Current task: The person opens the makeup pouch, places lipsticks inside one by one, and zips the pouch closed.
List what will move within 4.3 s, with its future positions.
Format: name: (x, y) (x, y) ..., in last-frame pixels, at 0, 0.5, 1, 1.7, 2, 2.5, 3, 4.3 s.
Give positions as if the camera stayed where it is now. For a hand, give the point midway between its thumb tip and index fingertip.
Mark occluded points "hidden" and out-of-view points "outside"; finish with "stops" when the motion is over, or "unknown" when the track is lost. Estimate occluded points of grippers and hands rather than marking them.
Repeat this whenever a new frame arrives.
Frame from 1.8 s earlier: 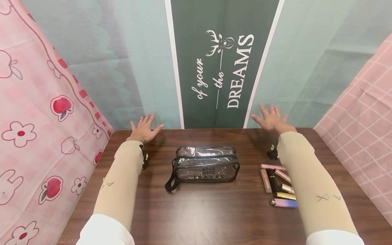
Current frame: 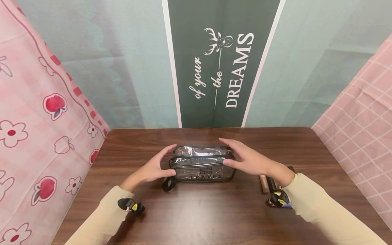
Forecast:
left hand: (180, 159) (184, 165) (184, 167) (183, 164) (181, 162) (182, 162) (182, 159) (186, 155)
right hand: (225, 151) (222, 157) (222, 157) (224, 157) (226, 156) (229, 155) (228, 156) (217, 138)

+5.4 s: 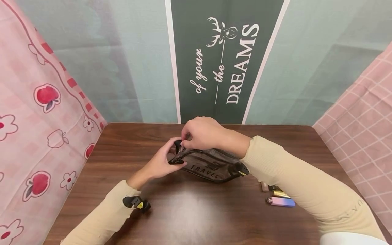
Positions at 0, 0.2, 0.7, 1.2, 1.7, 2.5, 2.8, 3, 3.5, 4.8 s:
left hand: (190, 153) (192, 154) (192, 155) (190, 155) (191, 155) (189, 156) (188, 158) (187, 159) (186, 160) (184, 162)
right hand: (187, 145) (190, 147) (192, 154) (192, 148) (191, 141) (193, 140) (194, 141) (195, 140) (198, 141) (207, 144)

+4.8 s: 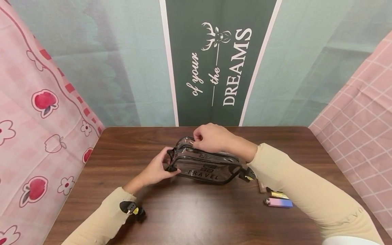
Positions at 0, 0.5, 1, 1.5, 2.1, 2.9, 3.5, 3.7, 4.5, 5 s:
left hand: (182, 163) (181, 164) (181, 164) (180, 165) (180, 162) (186, 153) (192, 154) stops
right hand: (203, 145) (210, 145) (216, 147) (217, 146) (214, 146) (209, 152) (209, 153) (209, 153) (211, 153) (214, 152)

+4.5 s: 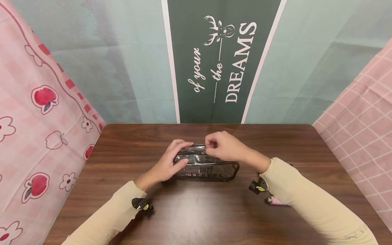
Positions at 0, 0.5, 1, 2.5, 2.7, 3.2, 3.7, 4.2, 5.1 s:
right hand: (213, 152) (216, 151) (222, 150) (246, 152) (248, 153) (250, 155) (252, 154) (253, 156) (246, 166)

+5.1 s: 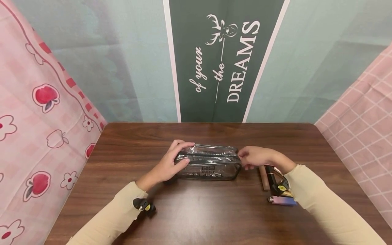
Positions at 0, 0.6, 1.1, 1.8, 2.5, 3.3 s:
right hand: (248, 167) (248, 167) (248, 167) (250, 169) (266, 156) (304, 172)

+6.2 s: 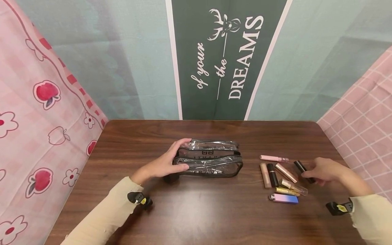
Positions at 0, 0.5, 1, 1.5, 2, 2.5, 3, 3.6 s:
slim black lipstick: (304, 171) (303, 162) (302, 151) (299, 142) (294, 134) (282, 130) (273, 128) (262, 131)
pink lip gloss tube: (274, 158) (273, 156) (273, 154) (272, 150) (271, 145) (268, 139) (267, 134) (265, 128)

